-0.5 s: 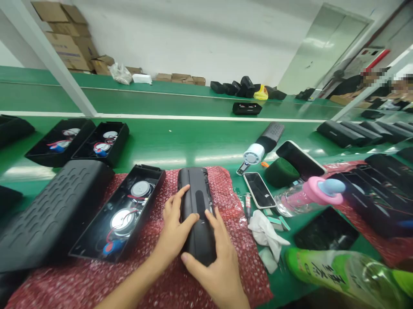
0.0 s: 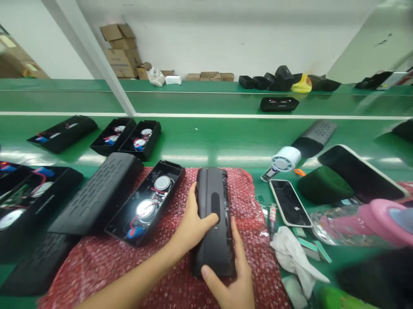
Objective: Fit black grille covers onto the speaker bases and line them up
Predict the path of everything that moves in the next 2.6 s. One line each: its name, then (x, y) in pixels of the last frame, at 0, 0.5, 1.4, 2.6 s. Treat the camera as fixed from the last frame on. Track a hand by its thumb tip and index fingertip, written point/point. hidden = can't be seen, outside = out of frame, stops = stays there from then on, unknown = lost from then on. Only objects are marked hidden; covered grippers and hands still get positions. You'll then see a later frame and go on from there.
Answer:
black grille cover: (201, 215) (196, 218) (197, 236) (192, 231)
right hand: (210, 264)/(233, 225) (213, 274)/(231, 228) (224, 259)/(233, 239) (207, 283)/(232, 233)

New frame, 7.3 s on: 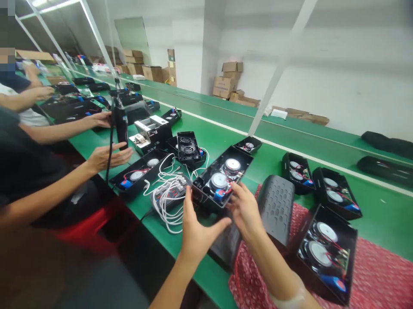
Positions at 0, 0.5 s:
black speaker base with two drivers: (223, 179) (213, 179)
left hand: (227, 218)/(189, 188) (207, 206)/(182, 183)
right hand: (230, 184)/(232, 183) (219, 186)/(221, 181)

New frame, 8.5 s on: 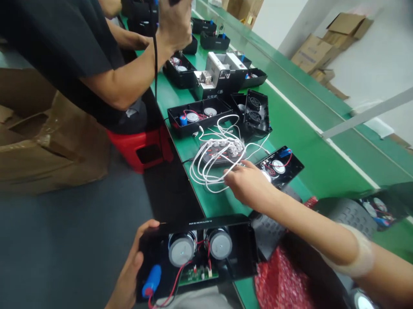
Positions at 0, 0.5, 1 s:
right hand: (231, 181)/(230, 184) (236, 244)/(264, 253) (263, 230)/(265, 254)

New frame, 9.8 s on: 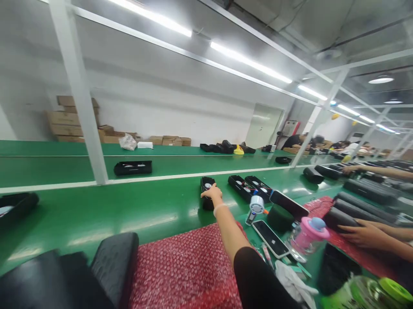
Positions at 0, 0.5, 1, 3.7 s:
black speaker base with two drivers: hidden hidden outside (194, 250)
black speaker base with two drivers: (207, 191) (191, 210) (154, 253) (154, 253)

